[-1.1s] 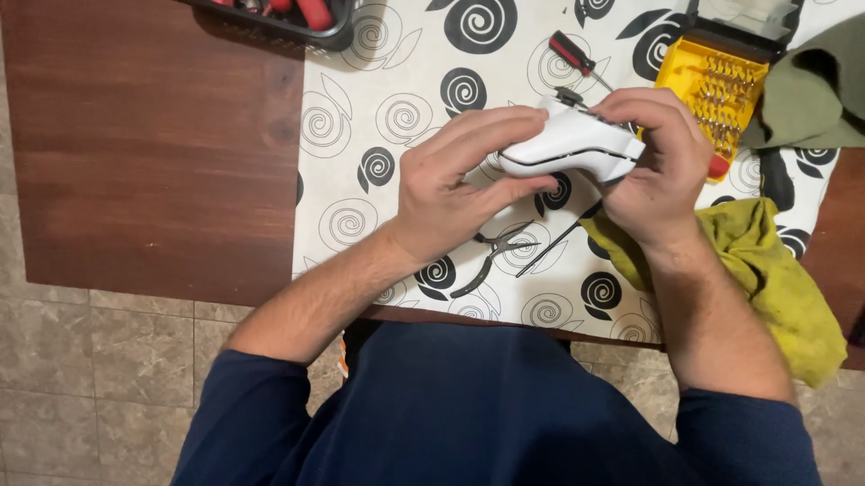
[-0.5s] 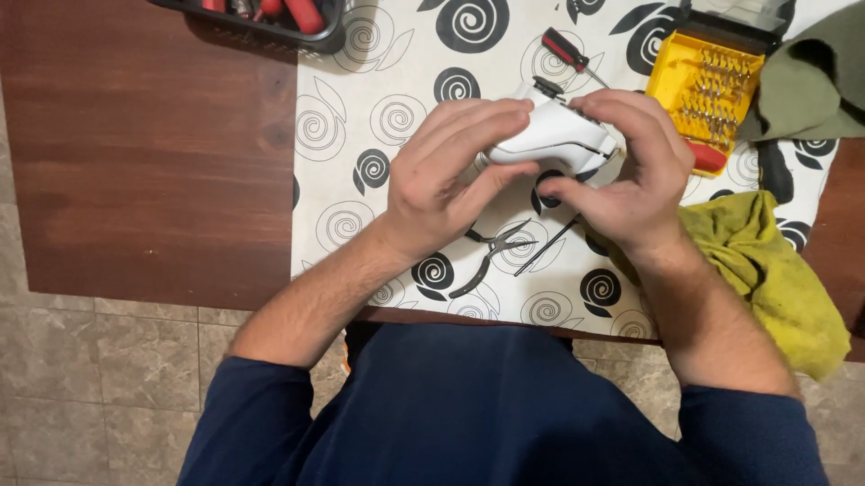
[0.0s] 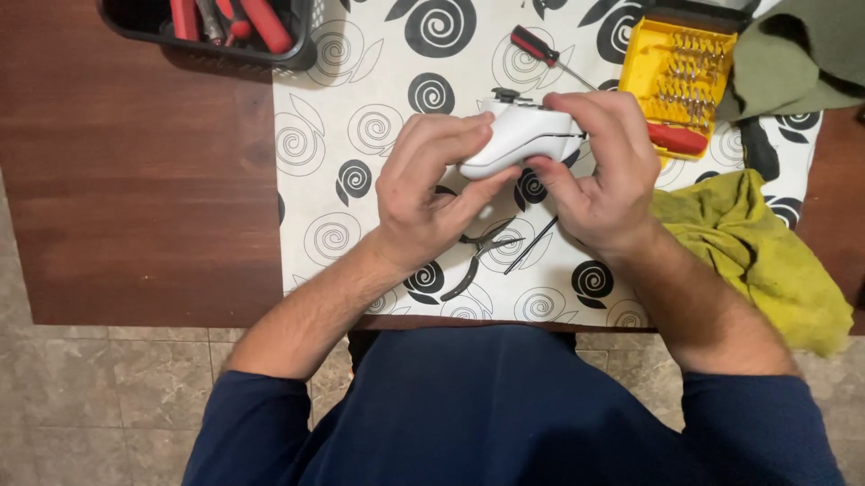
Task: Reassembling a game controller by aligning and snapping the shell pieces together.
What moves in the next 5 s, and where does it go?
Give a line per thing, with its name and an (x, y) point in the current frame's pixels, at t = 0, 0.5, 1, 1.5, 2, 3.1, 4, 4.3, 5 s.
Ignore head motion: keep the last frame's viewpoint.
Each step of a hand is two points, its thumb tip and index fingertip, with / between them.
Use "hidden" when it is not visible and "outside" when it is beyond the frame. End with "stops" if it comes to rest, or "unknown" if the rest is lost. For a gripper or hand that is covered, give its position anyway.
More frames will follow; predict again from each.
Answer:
white game controller: (523, 138) (527, 140) (531, 144) (544, 163) (551, 152) (522, 183) (517, 191) (518, 186) (526, 188)
left hand: (513, 172)/(482, 133) (521, 176)/(486, 141) (540, 189)/(517, 139) (552, 205)/(540, 150) (540, 199)/(520, 124) (517, 192)/(499, 144) (559, 184)/(573, 158) (538, 215)/(540, 194) (547, 218)/(563, 135)
right hand: (533, 156)/(557, 98) (538, 154)/(556, 100) (533, 156)/(546, 104) (543, 171)/(545, 132) (578, 154)/(596, 120) (540, 168)/(548, 137) (546, 148)/(551, 129) (550, 143)/(553, 125) (592, 171)/(574, 99)

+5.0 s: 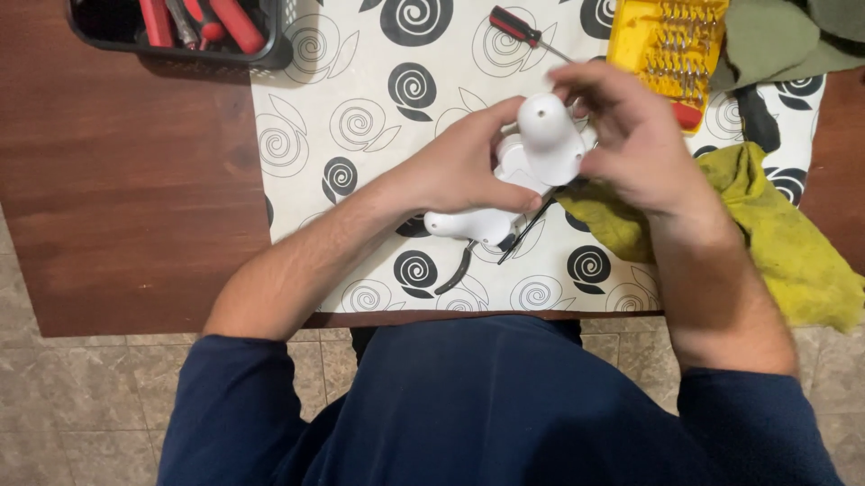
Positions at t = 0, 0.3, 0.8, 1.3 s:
white game controller: (515, 175) (493, 166) (481, 147) (480, 143)
left hand: (537, 206)/(550, 119) (512, 198)/(533, 150) (507, 157)/(494, 96) (498, 145)/(468, 94)
right hand: (580, 155)/(558, 80) (624, 103)/(608, 62) (508, 188)/(514, 135) (502, 173)/(506, 125)

